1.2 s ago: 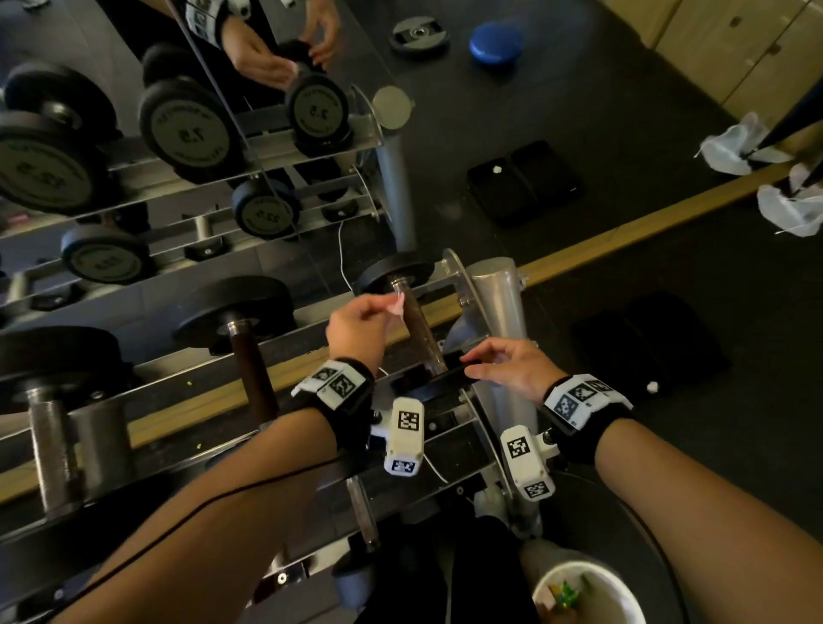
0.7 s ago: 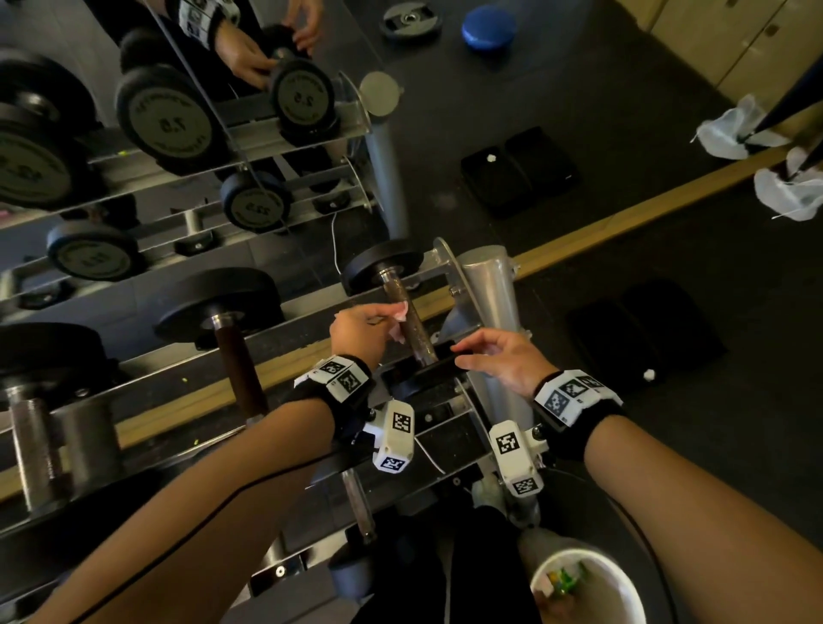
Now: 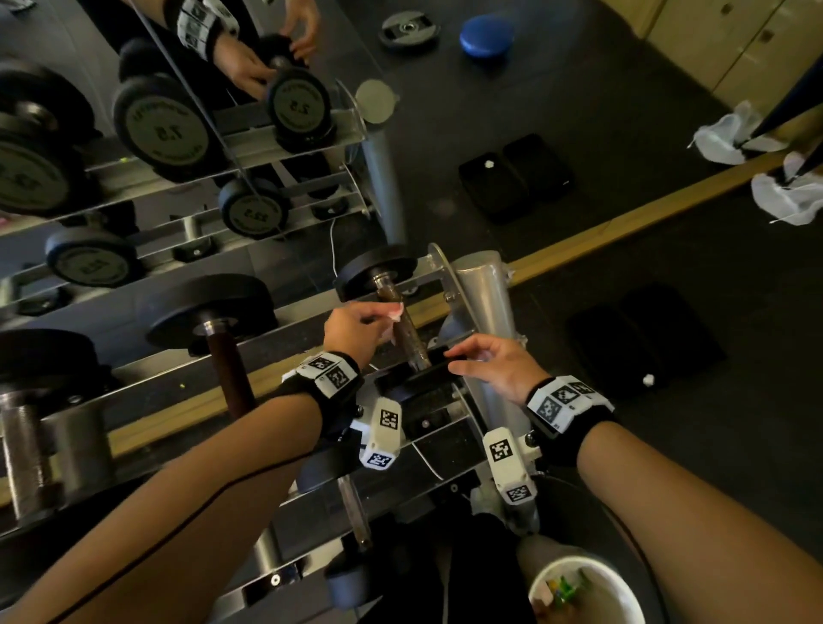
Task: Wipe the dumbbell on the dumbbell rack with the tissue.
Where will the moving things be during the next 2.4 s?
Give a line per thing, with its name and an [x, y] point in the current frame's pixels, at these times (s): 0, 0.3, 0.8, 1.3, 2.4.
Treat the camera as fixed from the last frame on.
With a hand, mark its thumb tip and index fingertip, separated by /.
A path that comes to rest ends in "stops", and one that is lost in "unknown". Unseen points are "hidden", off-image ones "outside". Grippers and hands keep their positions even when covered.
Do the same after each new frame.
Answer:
small white tissue: [396, 313] [398, 318] [398, 313] [415, 351] outside
left hand: [388, 324]/[402, 310] [389, 322]/[401, 312] [397, 316]/[395, 312] [413, 358]/[410, 366] outside
right hand: [450, 370]/[449, 356] [450, 371]/[448, 356] [450, 371]/[448, 357] [448, 372]/[446, 355] outside

